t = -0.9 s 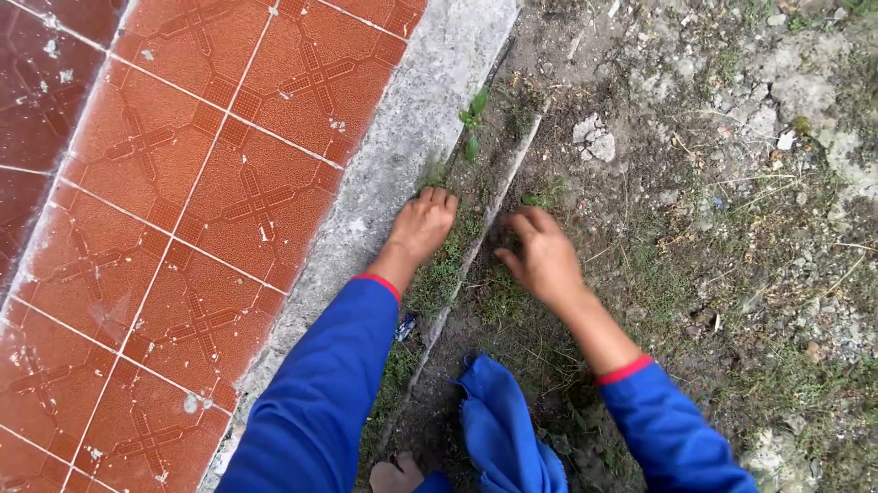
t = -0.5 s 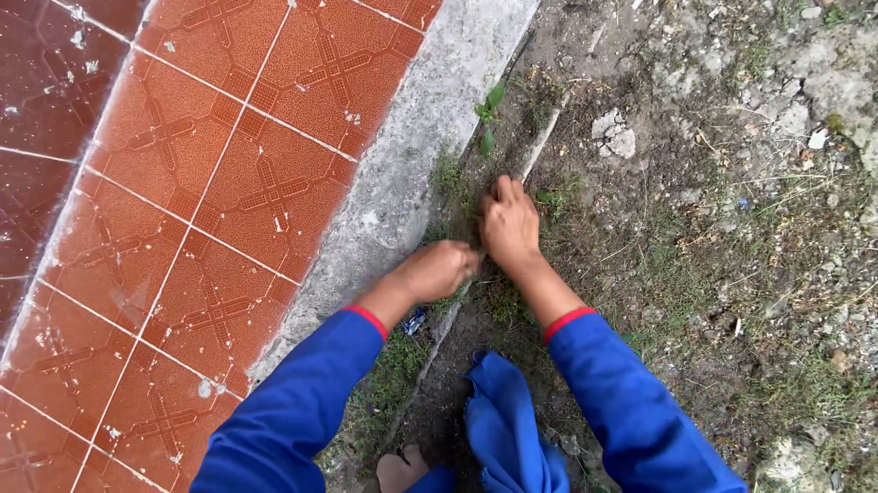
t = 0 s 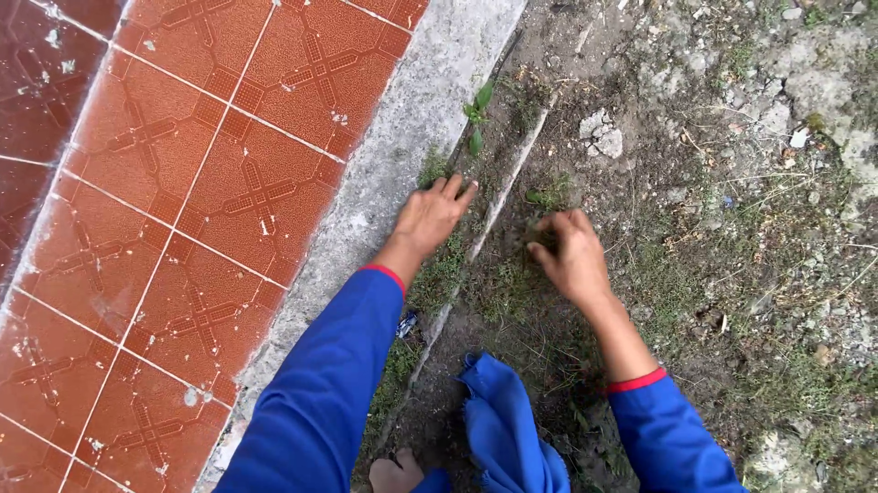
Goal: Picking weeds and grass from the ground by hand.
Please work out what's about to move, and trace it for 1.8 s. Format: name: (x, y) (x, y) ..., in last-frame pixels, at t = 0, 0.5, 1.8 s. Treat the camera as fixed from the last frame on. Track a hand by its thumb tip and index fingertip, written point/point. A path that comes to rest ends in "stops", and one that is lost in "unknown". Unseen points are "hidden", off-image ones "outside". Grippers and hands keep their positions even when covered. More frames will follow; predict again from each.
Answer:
broad-leaved green weed: (476, 116) (476, 116) (535, 220)
left hand: (440, 204)/(473, 183) (455, 184)/(453, 179) (468, 283)/(467, 229)
right hand: (536, 248)/(545, 231) (480, 155)/(500, 111) (568, 272)/(563, 229)

